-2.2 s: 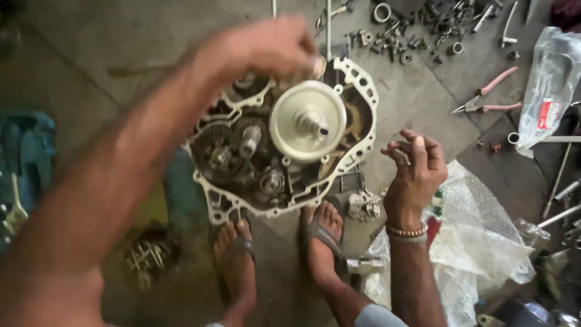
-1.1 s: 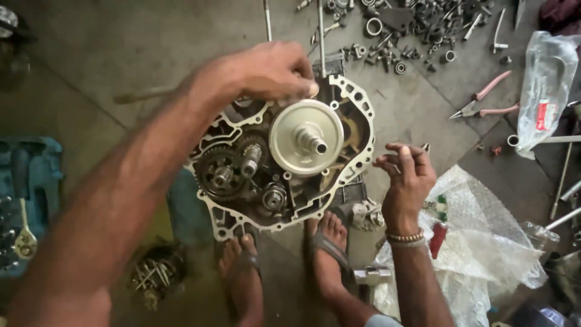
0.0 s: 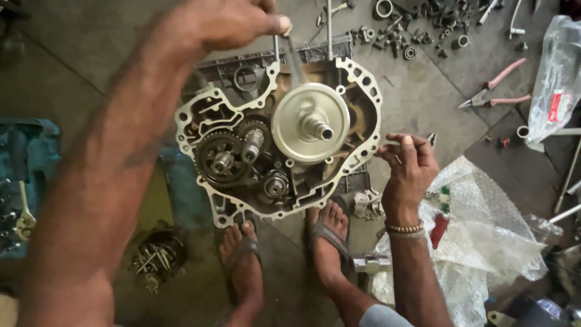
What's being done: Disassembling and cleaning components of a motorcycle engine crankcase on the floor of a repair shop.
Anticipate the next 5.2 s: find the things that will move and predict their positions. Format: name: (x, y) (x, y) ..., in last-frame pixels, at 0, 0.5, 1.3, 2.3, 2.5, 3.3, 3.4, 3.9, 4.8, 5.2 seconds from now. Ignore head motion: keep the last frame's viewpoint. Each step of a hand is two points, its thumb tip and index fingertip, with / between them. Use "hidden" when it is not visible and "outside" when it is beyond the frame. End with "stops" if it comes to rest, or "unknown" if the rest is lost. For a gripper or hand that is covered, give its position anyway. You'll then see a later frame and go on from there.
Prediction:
crankshaft with connecting rod: (310, 122) (314, 125) (312, 124) (308, 130) (318, 132) stops
splined transmission shaft with gears: (253, 141) (253, 141) (253, 141) (253, 141) (253, 141) (253, 141) (253, 141) (253, 141) (251, 160) (256, 160)
large dark transmission gear: (222, 158) (222, 158) (222, 158) (222, 158) (222, 158) (222, 158) (222, 158) (222, 158) (225, 183) (221, 185)
left hand: (295, 49)/(286, 43) (299, 49)/(295, 45) (281, 22)/(287, 7) (309, 45)/(290, 36) (319, 47)/(302, 38) (325, 45)/(310, 42) (325, 46)/(309, 41) (261, 89)/(259, 78) (255, 210)/(215, 152) (258, 222)/(217, 153)
right hand: (407, 140)/(399, 140) (407, 140)/(398, 140) (401, 140)/(392, 141) (313, 117)/(315, 139) (312, 128)/(313, 135) (329, 118)/(332, 153) (327, 115)/(330, 152) (347, 153)/(347, 139) (287, 190)/(262, 166) (285, 186)/(264, 159)

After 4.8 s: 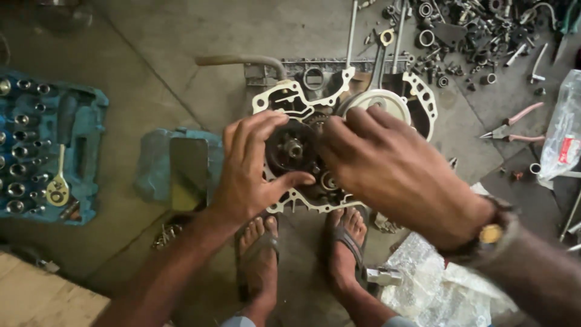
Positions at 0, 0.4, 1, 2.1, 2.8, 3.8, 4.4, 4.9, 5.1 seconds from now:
splined transmission shaft with gears: (321, 127) (319, 130) (327, 128) (327, 132) (362, 140) stops
large dark transmission gear: (292, 147) (289, 149) (296, 150) (295, 152) (318, 156) stops
dirty whitish rag: (386, 224) (386, 224) (386, 224) (386, 224) (386, 224) (378, 200) outside outside outside
left hand: (312, 179)/(284, 117) (313, 191)/(284, 118) (310, 191)/(283, 119) (310, 193)/(282, 121) (295, 206)/(260, 137) outside outside unknown
right hand: (351, 161)/(332, 134) (345, 158)/(327, 130) (338, 169)/(350, 144) (361, 162)/(338, 132) (466, 191)/(466, 182) (368, 190)/(367, 183) outside outside outside

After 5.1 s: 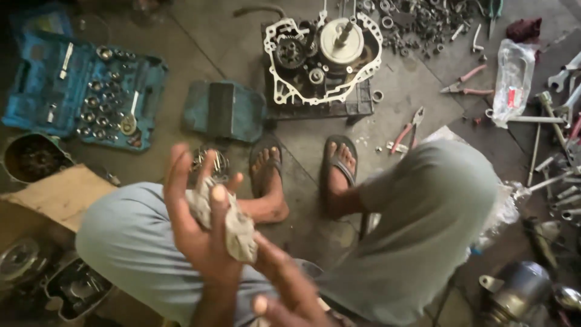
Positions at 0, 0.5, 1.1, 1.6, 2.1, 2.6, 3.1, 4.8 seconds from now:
splined transmission shaft with gears: (305, 38) (305, 38) (311, 27) (316, 18) (301, 1) (300, 2) (288, 37) (283, 61)
dirty whitish rag: (227, 221) (363, 235) (388, 204) (398, 192) hidden hidden hidden (174, 140)
left hand: (222, 195)/(192, 161) (293, 281)/(317, 281) (275, 164)/(279, 151) (288, 39)/(295, 20) (273, 29)/(278, 9) (269, 26)/(274, 12) (265, 62)/(250, 60) (177, 109)/(185, 95)
right hand: (275, 296)/(262, 239) (368, 227)/(357, 220) (465, 265)/(454, 266) (343, 132)/(345, 125) (364, 125)/(362, 125) (358, 119)/(356, 118) (365, 126)/(365, 126) (374, 226)/(392, 222)

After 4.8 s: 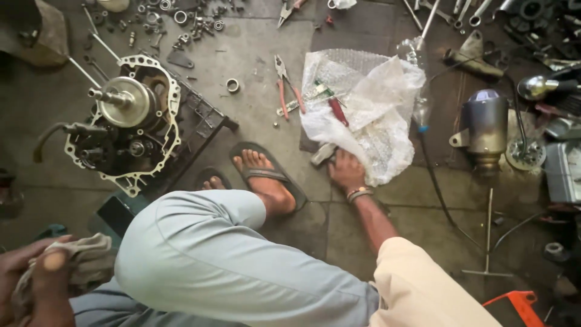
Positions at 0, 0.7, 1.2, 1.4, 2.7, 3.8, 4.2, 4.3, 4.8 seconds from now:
dirty whitish rag: (77, 262) (81, 149) hidden hidden (230, 31) hidden hidden hidden hidden
empty crankcase half: hidden hidden outside outside outside outside (323, 63) (330, 62) (307, 97)
left hand: (28, 249)/(30, 231) (66, 135)/(56, 114) (236, 19)/(234, 12) (238, 20)/(232, 12) (226, 23)/(231, 23) outside (278, 32)/(280, 34) (269, 28)/(275, 26) (261, 74)/(270, 85)
right hand: (327, 166)/(337, 151) (354, 132)/(365, 128) outside outside outside (386, 21)/(371, 28) (385, 29)/(373, 31) outside (358, 64)/(347, 66)

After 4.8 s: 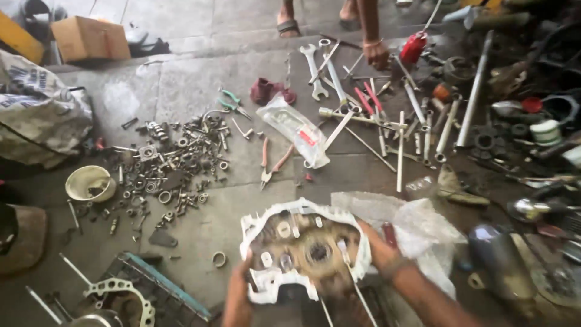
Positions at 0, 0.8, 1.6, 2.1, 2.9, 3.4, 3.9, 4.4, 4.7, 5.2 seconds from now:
dirty whitish rag: hidden (255, 254) (301, 298) (349, 272) (289, 324) stops
empty crankcase half: (304, 252) (276, 205) (271, 212) (272, 208) (284, 206) (284, 212) (294, 226) stops
red-handled combination pliers: (262, 222) (262, 222) (262, 222) (262, 222) (295, 267) (285, 325) (294, 318) stops
T-handle socket wrench: (370, 148) (370, 148) (370, 148) (370, 148) (370, 148) (370, 148) (370, 148) (366, 137) (357, 115) (365, 135)
left hand: (250, 247)/(262, 249) (221, 249)/(241, 240) (269, 280)/(283, 276) (330, 280)/(330, 269) (272, 231)/(271, 245) (273, 240)/(273, 243) (288, 271)/(291, 290) (300, 245)/(296, 245) (294, 251)/(285, 240) (328, 268)/(316, 265)
right hand: (349, 212)/(338, 213) (287, 208)/(295, 206) (307, 228)/(314, 225) (338, 278)/(335, 264) (308, 268)/(313, 264) outside (369, 252)/(370, 257) (379, 158)/(385, 155) (377, 118)/(387, 121) (394, 142)/(406, 151)

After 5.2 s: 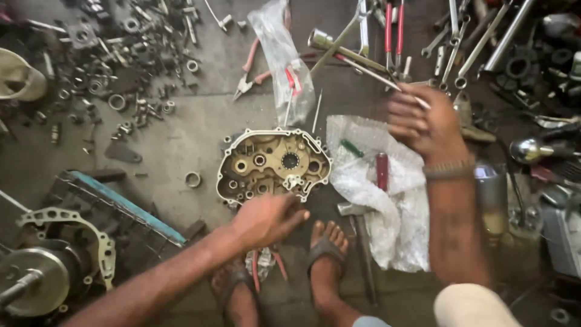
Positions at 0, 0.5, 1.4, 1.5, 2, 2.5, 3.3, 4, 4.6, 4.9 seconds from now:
T-handle socket wrench: (377, 77) (312, 100) (230, 160) (222, 147) (274, 142) (264, 132) (216, 158) (212, 156) (201, 157) (205, 159)
steel hammer: (361, 238) (361, 238) (361, 238) (361, 238) (351, 229) (350, 229) (355, 229) (361, 235) (295, 181) (317, 170)
left hand: (303, 225)/(289, 219) (283, 175)/(287, 186) (227, 111)/(269, 106) (244, 122)/(266, 116) (291, 159)/(282, 164) (288, 142)/(282, 156) (279, 165)/(275, 167) (284, 165)/(277, 170) stops
right hand: (403, 90)/(415, 104) (344, 123)/(345, 143) (265, 255)/(264, 249) (270, 247)/(268, 243) (355, 256)/(367, 245) (351, 257)/(365, 243) (357, 252)/(368, 244) (359, 252)/(364, 256) (305, 198)/(314, 182) (322, 192)/(325, 188)

